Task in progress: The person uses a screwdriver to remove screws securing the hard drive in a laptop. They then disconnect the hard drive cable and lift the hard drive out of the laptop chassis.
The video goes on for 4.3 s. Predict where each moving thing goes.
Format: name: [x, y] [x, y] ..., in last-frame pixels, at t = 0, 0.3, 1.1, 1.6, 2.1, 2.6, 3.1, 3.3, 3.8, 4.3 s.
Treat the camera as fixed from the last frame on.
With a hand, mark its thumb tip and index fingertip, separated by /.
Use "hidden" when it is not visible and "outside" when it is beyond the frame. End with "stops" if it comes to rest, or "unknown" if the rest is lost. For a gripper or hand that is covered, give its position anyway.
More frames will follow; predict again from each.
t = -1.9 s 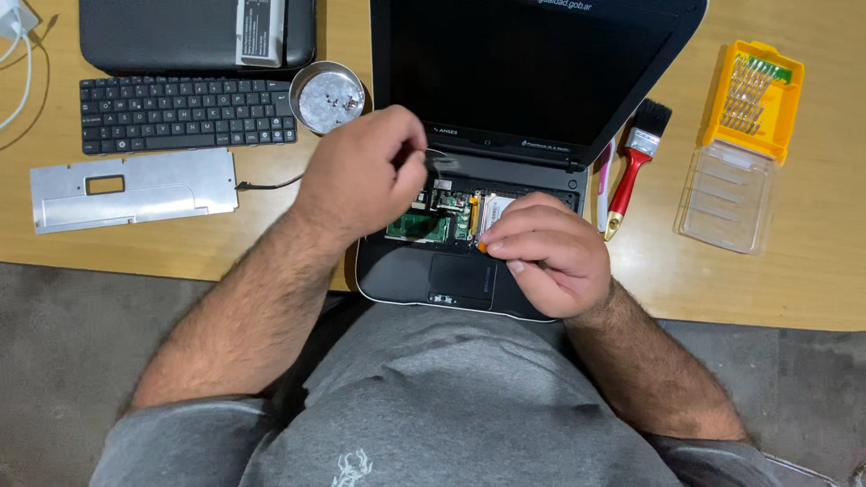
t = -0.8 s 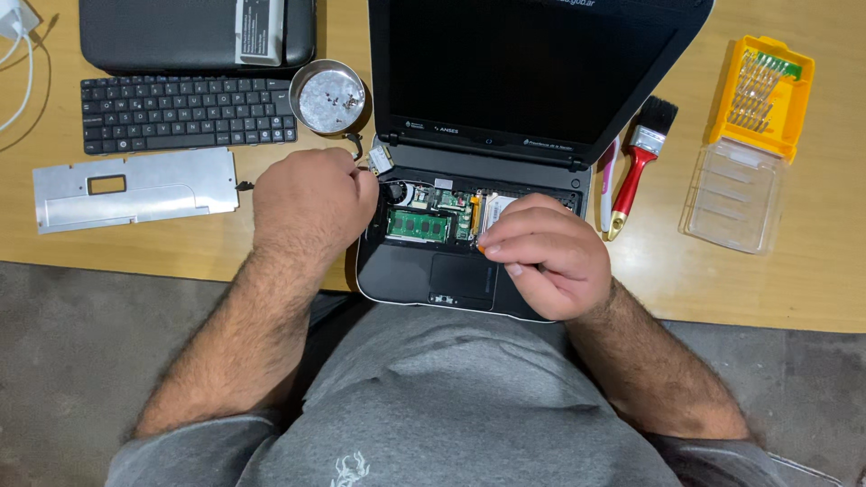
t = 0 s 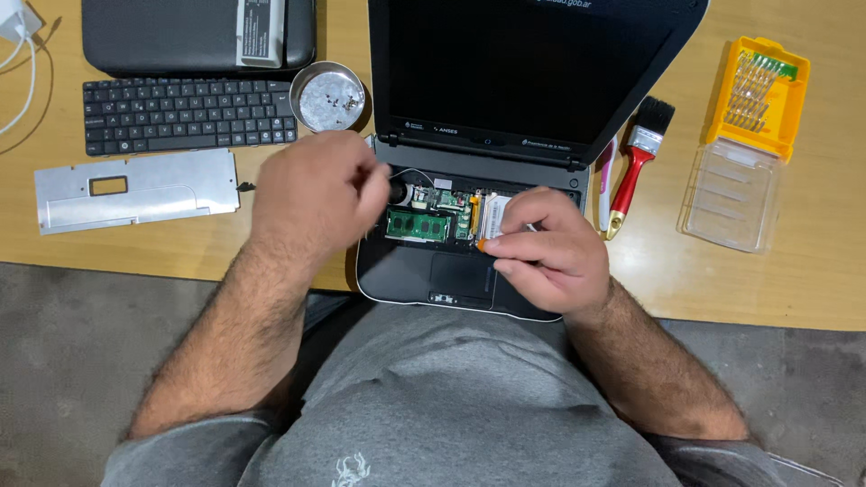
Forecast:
red and orange screwdriver: [498, 245] [492, 243] [496, 237] [494, 239] [485, 239] [482, 229] [482, 235] [493, 241] [510, 235] [536, 232]
left hand: [384, 174]/[377, 174] [477, 247]/[480, 234] [432, 162]/[433, 165] [450, 183]/[462, 186] [463, 201]/[471, 201] [492, 254]/[484, 237] [487, 256]/[483, 237] [491, 263]/[481, 227] [466, 218]/[476, 211] [487, 242]/[479, 230]
right hand: [502, 259]/[492, 252] [493, 249]/[485, 235] [484, 265]/[491, 242] [498, 238]/[483, 225] [479, 261]/[483, 241] [491, 251]/[482, 231] [489, 248]/[474, 227] [477, 256]/[478, 220] [517, 243]/[517, 215] [553, 246]/[567, 218]

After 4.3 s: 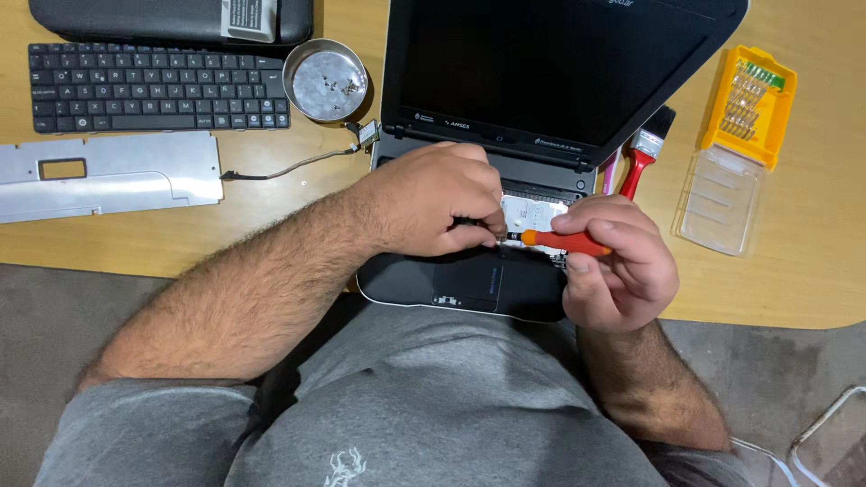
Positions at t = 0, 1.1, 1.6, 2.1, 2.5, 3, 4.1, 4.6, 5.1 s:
red and orange screwdriver: [560, 241] [592, 267] [645, 268] [619, 263] [614, 260] [609, 259] [604, 258] [604, 259] [604, 265]
left hand: [499, 245]/[490, 232] [327, 195]/[322, 186] [327, 200]/[328, 183] [460, 281]/[464, 253] [496, 294]/[499, 266] [513, 283]/[524, 256] [559, 242]/[567, 249] [555, 244]/[563, 250] [560, 250]/[569, 252]
right hand: [577, 256]/[594, 229] [608, 278]/[627, 254] [667, 282]/[694, 255] [629, 270]/[642, 253] [609, 267]/[628, 248] [597, 266]/[620, 246] [596, 267]/[615, 246] [597, 269]/[614, 246] [583, 270]/[602, 248]

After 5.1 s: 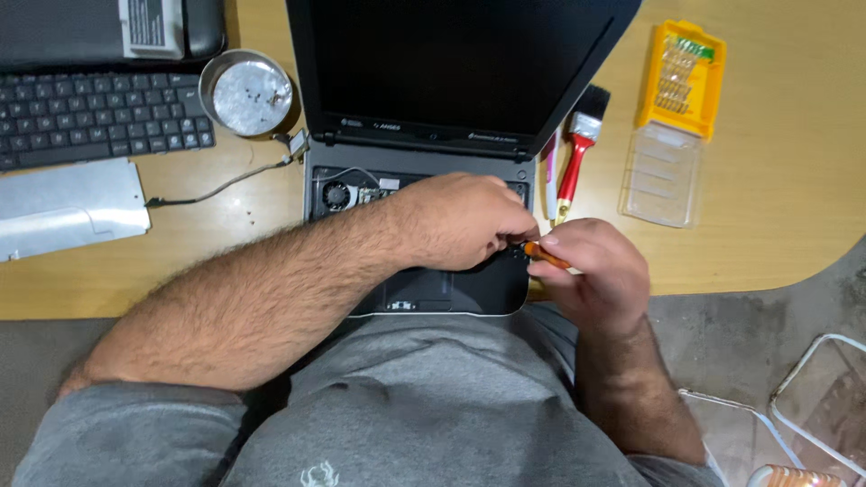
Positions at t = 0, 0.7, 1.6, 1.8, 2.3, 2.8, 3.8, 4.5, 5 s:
left hand: [507, 244]/[516, 245] [508, 250]/[514, 243] [535, 247]/[541, 244] [540, 258]/[542, 246] [544, 259]/[540, 241] [545, 264]/[544, 243] [538, 233]/[575, 185] [511, 184]/[539, 165] [514, 205]/[529, 194]
right hand: [528, 262]/[543, 239] [559, 256]/[543, 234] [562, 247]/[539, 230] [567, 256]/[543, 233] [575, 238]/[565, 230] [561, 249]/[553, 235] [577, 243]/[555, 233] [560, 250]/[552, 227] [532, 243]/[556, 213]

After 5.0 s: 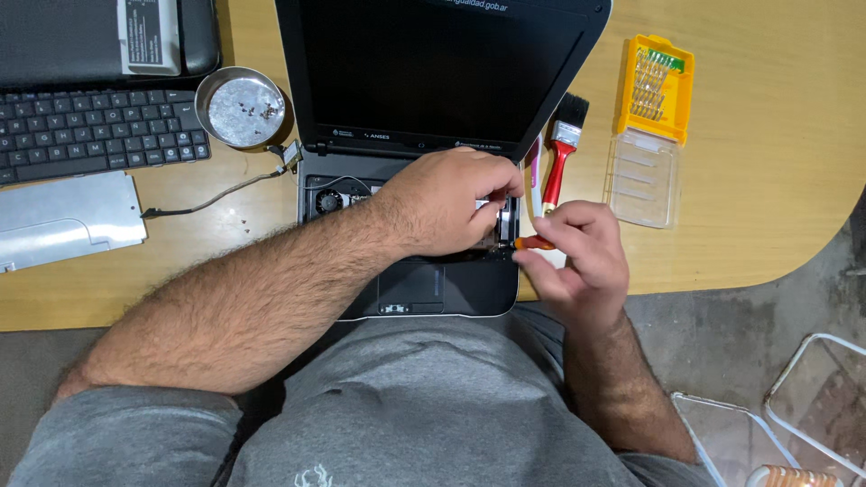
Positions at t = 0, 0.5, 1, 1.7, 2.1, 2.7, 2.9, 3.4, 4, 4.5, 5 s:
red and orange screwdriver: [534, 242] [537, 244] [566, 243] [542, 242] [543, 244] [538, 246] [536, 242] [535, 245] [544, 242] [553, 247] [567, 250]
left hand: [501, 208]/[514, 197] [494, 219]/[503, 211] [489, 244]/[499, 237] [482, 241]/[490, 236] [484, 240]/[491, 235] [483, 241]/[491, 234] [482, 240]/[492, 234] [483, 240]/[491, 235] [485, 241]/[489, 237] [486, 246]/[490, 235] [500, 243]/[499, 243]
right hand: [519, 244]/[540, 214] [514, 245]/[538, 209] [562, 250]/[597, 211] [534, 247]/[550, 213] [535, 248]/[553, 216] [523, 246]/[549, 216] [540, 249]/[547, 227] [528, 240]/[542, 216] [539, 242]/[546, 221] [539, 245]/[559, 222] [556, 247]/[589, 233]

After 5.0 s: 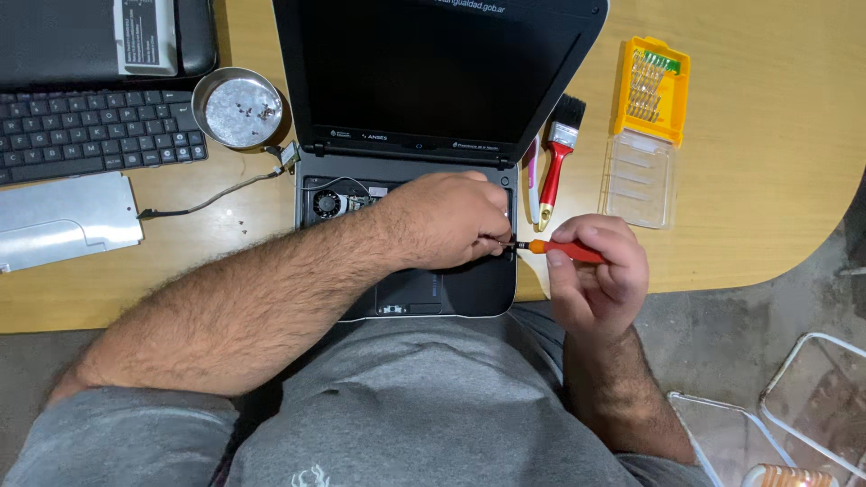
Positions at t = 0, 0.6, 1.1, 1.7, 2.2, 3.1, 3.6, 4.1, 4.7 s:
red and orange screwdriver: [563, 250] [564, 245] [562, 246] [550, 209] [541, 206] [540, 204] [538, 194] stops
left hand: [496, 244]/[495, 243] [217, 199]/[230, 181] [248, 209]/[256, 219] [259, 215]/[262, 195] [429, 250]/[446, 230] [470, 224]/[482, 199] [528, 206]/[539, 198] [536, 222]/[535, 188] [533, 213]/[572, 150]
right hand: [552, 248]/[585, 233] [559, 243]/[588, 229] [556, 244]/[582, 230] [544, 209]/[569, 187] [530, 207]/[545, 184] [567, 204]/[540, 195] [560, 195]/[547, 188] [539, 204]/[538, 186] [546, 200]/[542, 178]

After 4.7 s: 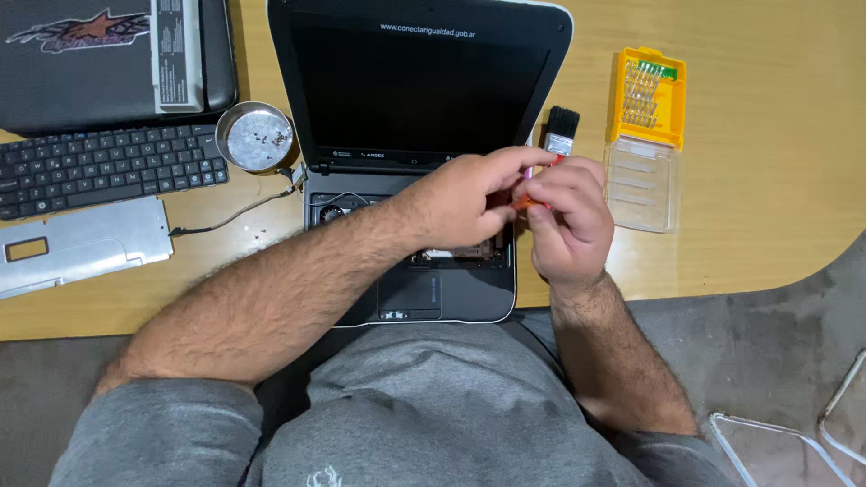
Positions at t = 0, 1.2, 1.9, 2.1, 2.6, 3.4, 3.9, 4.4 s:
left hand: [523, 219]/[556, 157] [511, 213]/[552, 164] [522, 223]/[546, 150] [516, 218]/[547, 154] [519, 224]/[540, 151] [467, 210]/[478, 198] [461, 212]/[470, 202] [463, 212]/[469, 208]
right hand: [530, 204]/[525, 184] [528, 210]/[517, 192] [526, 211]/[520, 187] [524, 213]/[525, 185] [520, 209]/[522, 182] [535, 201]/[553, 179] [525, 205]/[537, 186] [527, 207]/[535, 185]

